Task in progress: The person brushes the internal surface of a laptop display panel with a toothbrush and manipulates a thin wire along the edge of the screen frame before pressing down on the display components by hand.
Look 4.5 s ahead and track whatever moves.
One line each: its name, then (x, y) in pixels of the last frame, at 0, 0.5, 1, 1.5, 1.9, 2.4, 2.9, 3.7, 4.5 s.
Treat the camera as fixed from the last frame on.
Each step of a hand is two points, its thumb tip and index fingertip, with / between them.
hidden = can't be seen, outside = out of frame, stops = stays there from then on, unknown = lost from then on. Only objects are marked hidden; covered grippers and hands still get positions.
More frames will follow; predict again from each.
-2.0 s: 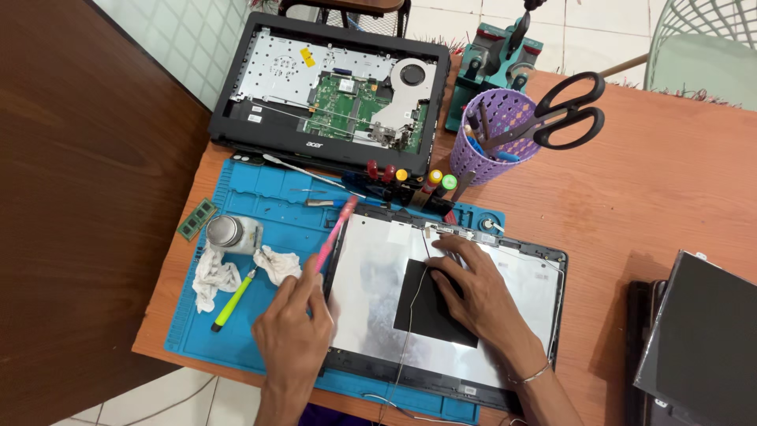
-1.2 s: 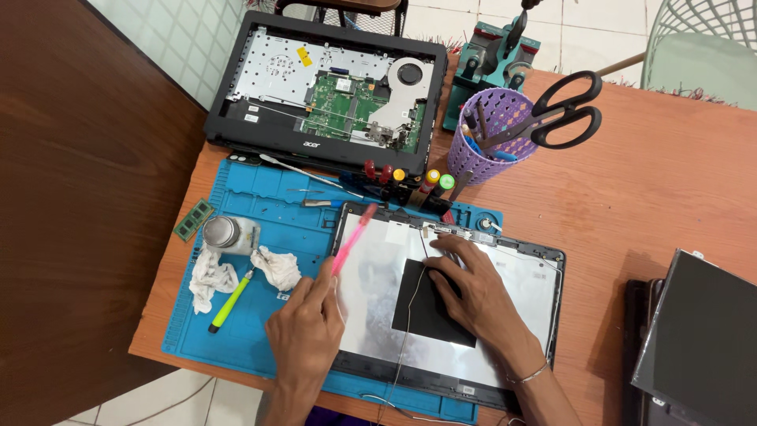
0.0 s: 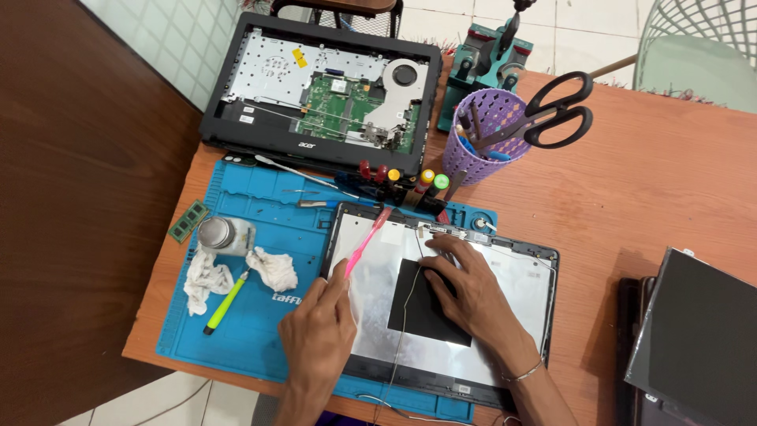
pink toothbrush: (362, 247) (361, 244) (375, 247) (351, 252) (344, 277) (315, 286) (317, 281) (310, 271) (317, 245)
left hand: (342, 289)/(344, 264) (340, 287)/(340, 262) (352, 287)/(354, 261) (332, 300)/(332, 272) (325, 323)/(327, 300) (299, 336)/(294, 309) (300, 330)/(295, 305) (298, 319)/(290, 295) (306, 292)/(299, 268)

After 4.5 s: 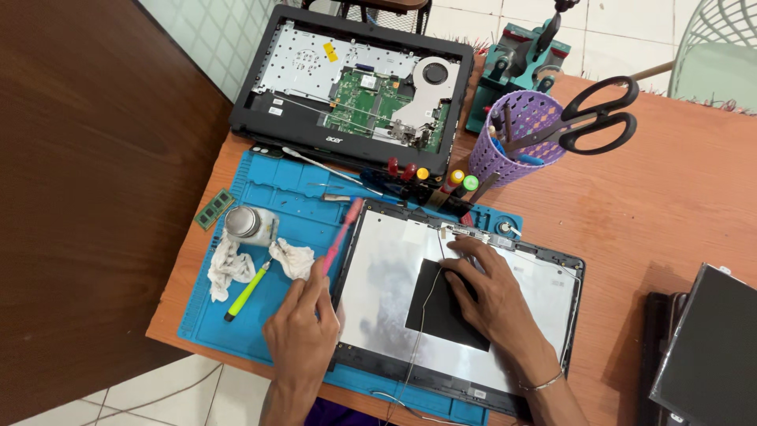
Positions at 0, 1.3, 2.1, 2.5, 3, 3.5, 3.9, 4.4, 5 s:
pink toothbrush: (338, 239) (337, 226) (346, 235) (341, 245) (349, 254) (368, 257) (367, 254) (324, 246) (341, 244)
left hand: (325, 285)/(319, 261) (322, 277)/(319, 252) (331, 280)/(327, 257) (324, 297)/(321, 271) (335, 299)/(329, 271) (350, 305)/(348, 276) (351, 301)/(347, 272) (306, 302)/(303, 273) (329, 290)/(323, 266)

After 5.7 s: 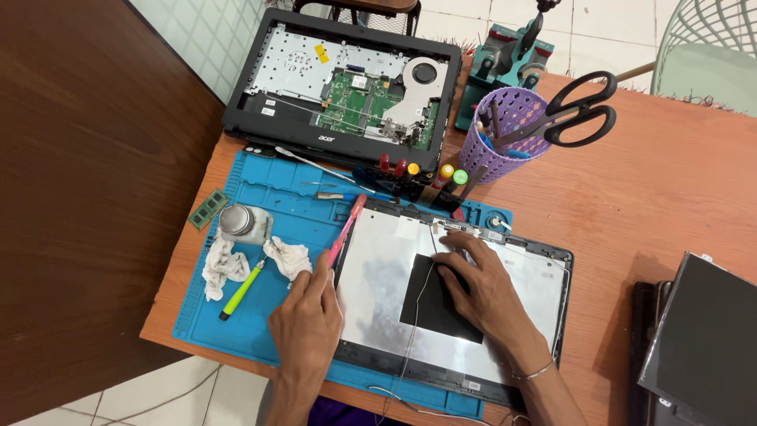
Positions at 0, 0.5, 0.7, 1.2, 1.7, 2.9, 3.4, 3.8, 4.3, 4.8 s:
pink toothbrush: (343, 234) (340, 232) (331, 224) (336, 230) (340, 225) (356, 230) (370, 237) (378, 240) (327, 259) (318, 287)
left hand: (330, 280)/(325, 253) (325, 277)/(321, 251) (320, 271)/(314, 246) (319, 276)/(315, 250) (322, 271)/(319, 245) (339, 269)/(335, 246) (349, 279)/(348, 252) (356, 282)/(357, 256) (311, 307)/(307, 279) (300, 339)/(297, 312)

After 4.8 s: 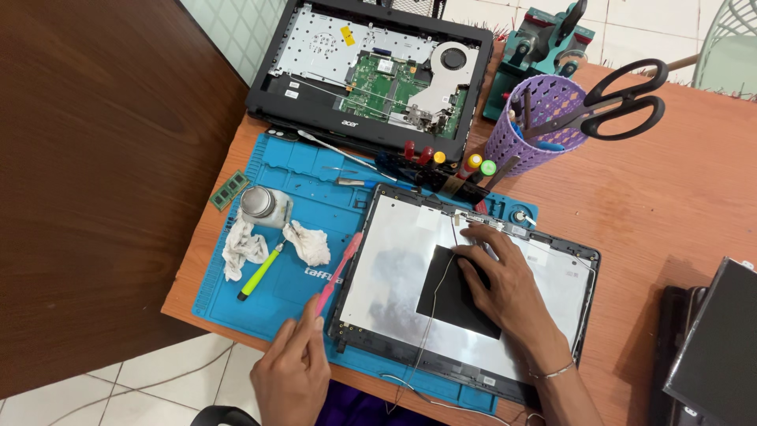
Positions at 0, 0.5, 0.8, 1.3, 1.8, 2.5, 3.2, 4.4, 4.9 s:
pink toothbrush: (336, 275) (344, 274) (351, 248) (353, 249) (355, 243) (348, 230) (354, 231) (350, 241) (341, 266)
left hand: (317, 324)/(315, 298) (328, 324)/(323, 297) (336, 294)/(331, 267) (336, 297)/(332, 270) (341, 287)/(336, 262) (337, 282)/(329, 255) (341, 276)/(335, 252) (331, 289)/(329, 263) (323, 314)/(319, 286)

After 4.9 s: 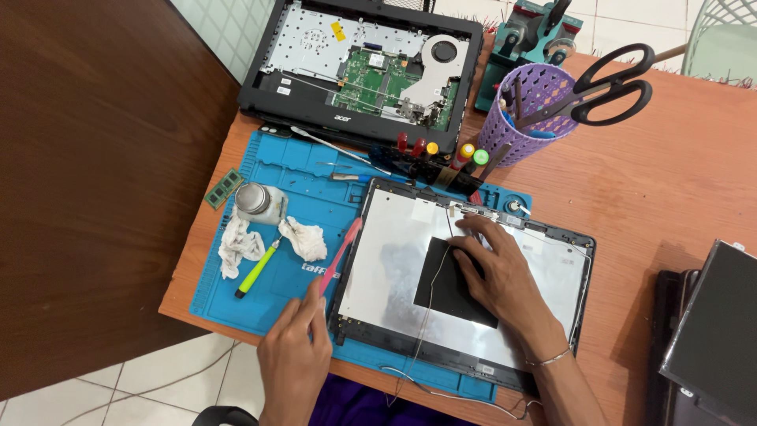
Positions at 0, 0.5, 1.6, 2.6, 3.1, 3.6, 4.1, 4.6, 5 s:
pink toothbrush: (337, 258) (337, 275) (352, 287) (360, 281) (362, 261) (382, 253) (351, 235) (350, 225) (352, 222)
left hand: (319, 306)/(316, 279) (316, 320)/(316, 296) (331, 334)/(330, 307) (336, 326)/(338, 299) (340, 307)/(340, 283) (361, 302)/(362, 270) (335, 287)/(331, 259) (337, 273)/(330, 247) (337, 268)/(331, 242)

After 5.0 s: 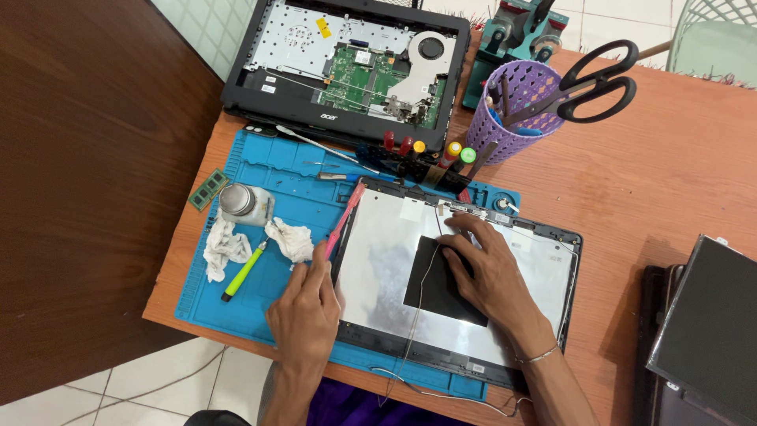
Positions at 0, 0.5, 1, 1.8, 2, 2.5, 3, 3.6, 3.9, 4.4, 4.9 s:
pink toothbrush: (341, 224) (337, 248) (338, 239) (320, 316) (315, 331) (323, 305) (332, 263) (337, 233) (332, 240) (342, 227) (364, 237)
left hand: (326, 270)/(320, 244) (322, 296)/(316, 272) (322, 287)/(317, 263) (304, 367)/(301, 341) (300, 382)/(297, 354) (307, 356)/(302, 329) (317, 311)/(311, 285) (316, 282)/(315, 256) (311, 289)/(310, 262) (322, 270)/(324, 242) (338, 277)/(344, 251)

